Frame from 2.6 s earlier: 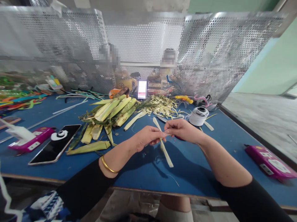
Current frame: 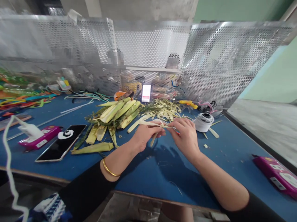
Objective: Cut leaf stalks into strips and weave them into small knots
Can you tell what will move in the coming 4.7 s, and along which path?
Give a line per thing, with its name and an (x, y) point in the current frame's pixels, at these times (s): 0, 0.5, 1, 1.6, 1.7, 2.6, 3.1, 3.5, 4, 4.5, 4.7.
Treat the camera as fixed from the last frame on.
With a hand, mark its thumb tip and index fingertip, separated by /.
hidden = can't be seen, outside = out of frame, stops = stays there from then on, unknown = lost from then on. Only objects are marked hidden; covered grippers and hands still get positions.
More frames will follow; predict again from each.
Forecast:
pale leaf strip knot: (161, 126) (165, 134) (166, 143) (168, 144) (168, 140) (164, 127) (162, 125) (160, 124) (161, 130) (165, 137) (168, 142)
left hand: (164, 128)/(163, 125) (168, 132)/(166, 139) (171, 143)/(171, 148) (177, 142)/(173, 150) (174, 134)/(171, 146) (168, 128)/(167, 131) (167, 128)/(165, 127) (162, 127)/(162, 126) (167, 128)/(163, 133) (171, 133)/(163, 142) (174, 139)/(166, 148)
right hand: (168, 128)/(167, 129) (165, 129)/(166, 132) (161, 133)/(163, 135) (167, 127)/(167, 134) (166, 129)/(166, 138) (178, 121)/(175, 125) (162, 137)/(170, 144) (171, 127)/(169, 128) (167, 133)/(167, 140) (172, 123)/(172, 132) (165, 131)/(166, 136)

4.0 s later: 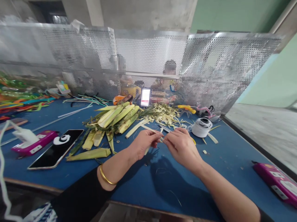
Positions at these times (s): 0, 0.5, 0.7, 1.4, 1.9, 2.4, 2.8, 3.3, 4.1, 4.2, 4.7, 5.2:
pale leaf strip knot: (160, 136) (164, 143) (166, 148) (163, 137) (163, 136) (162, 133) (161, 133) (158, 133) (161, 137) (162, 139) (165, 146) (166, 150)
left hand: (166, 133)/(162, 138) (170, 139)/(162, 148) (173, 146)/(165, 155) (166, 135)/(166, 139) (164, 133)/(166, 137) (165, 131)/(165, 135) (166, 132)/(164, 137) (164, 135)/(163, 135) (164, 132)/(166, 137) (167, 135)/(167, 140) (172, 147)/(168, 150) (176, 157)/(173, 159)
right hand: (166, 138)/(166, 146) (171, 128)/(171, 137) (163, 137)/(165, 141) (173, 128)/(172, 132) (165, 139)/(167, 145) (164, 136)/(167, 144) (164, 138)/(170, 146) (162, 141)/(168, 147) (168, 129)/(169, 138) (168, 129)/(168, 138) (165, 135)/(167, 139) (163, 139)/(164, 142)

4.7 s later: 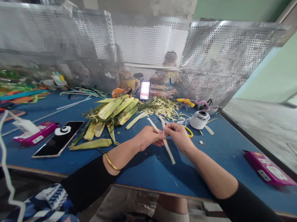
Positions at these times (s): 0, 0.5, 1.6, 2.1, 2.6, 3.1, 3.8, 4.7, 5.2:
pale leaf strip knot: (163, 136) (165, 140) (166, 122) (170, 123) (160, 125) (163, 127) (161, 131) (160, 135) (155, 126)
left hand: (170, 137)/(167, 140) (174, 146)/(171, 148) (161, 123)/(167, 120) (162, 119)/(171, 123) (163, 123)/(164, 125) (166, 129)/(168, 128) (166, 129)/(164, 130) (165, 132)/(165, 136) (158, 124)/(161, 121)
right hand: (164, 126)/(166, 130) (162, 130)/(163, 133) (172, 120)/(169, 124) (174, 119)/(170, 122) (183, 114)/(179, 114) (166, 130)/(166, 135) (166, 129)/(165, 131) (164, 130)/(165, 132) (160, 132)/(160, 137)

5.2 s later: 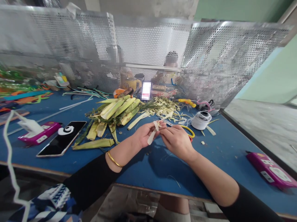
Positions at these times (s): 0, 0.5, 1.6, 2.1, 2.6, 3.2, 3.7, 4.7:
pale leaf strip knot: (156, 126) (159, 126) (155, 124) (157, 127) (162, 132) (164, 133) (164, 130) (166, 128)
right hand: (162, 133)/(162, 137) (158, 137)/(156, 141) (165, 125)/(164, 123) (162, 132)/(157, 127) (167, 127)/(169, 133) (167, 127)/(171, 133) (164, 125)/(167, 131) (167, 127)/(172, 134)

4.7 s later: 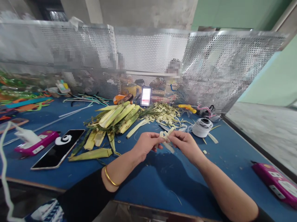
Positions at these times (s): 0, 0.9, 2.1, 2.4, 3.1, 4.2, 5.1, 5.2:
pale leaf strip knot: (166, 137) (168, 150) (171, 152) (170, 150) (168, 147) (167, 144) (161, 134) (161, 134)
left hand: (167, 139)/(166, 141) (167, 151)/(169, 155) (175, 156)/(173, 161) (175, 147)/(173, 155) (173, 149)/(171, 153) (171, 145)/(166, 148) (164, 140)/(162, 139) (165, 140)/(162, 139)
right hand: (167, 137)/(172, 145) (164, 140)/(167, 143) (171, 133)/(173, 136) (171, 132)/(173, 136) (170, 130)/(172, 135) (172, 134)/(172, 137) (162, 144)/(163, 149) (162, 144)/(163, 148)

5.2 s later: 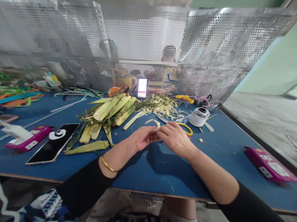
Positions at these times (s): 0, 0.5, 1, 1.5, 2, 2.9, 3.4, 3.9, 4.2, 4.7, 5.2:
pale leaf strip knot: (157, 125) (155, 125) (155, 126) (158, 127) (161, 127) (163, 136) (164, 142) (166, 143) (160, 125) (157, 124) (157, 126)
left hand: (161, 130)/(159, 130) (163, 127)/(159, 129) (159, 126)/(159, 126) (164, 128)/(158, 132) (165, 129)/(159, 133) (168, 136)/(166, 140) (169, 142)/(167, 148) (172, 144)/(164, 151) (165, 129)/(164, 127) (162, 127)/(161, 126) (161, 128)/(160, 127)
right hand: (159, 134)/(160, 138) (157, 137)/(157, 142) (162, 130)/(159, 129) (162, 131)/(164, 136) (162, 125)/(164, 133) (166, 124)/(169, 129) (158, 132)/(160, 135) (162, 129)/(162, 132) (167, 123)/(169, 131) (158, 132)/(163, 140) (160, 136)/(165, 143)

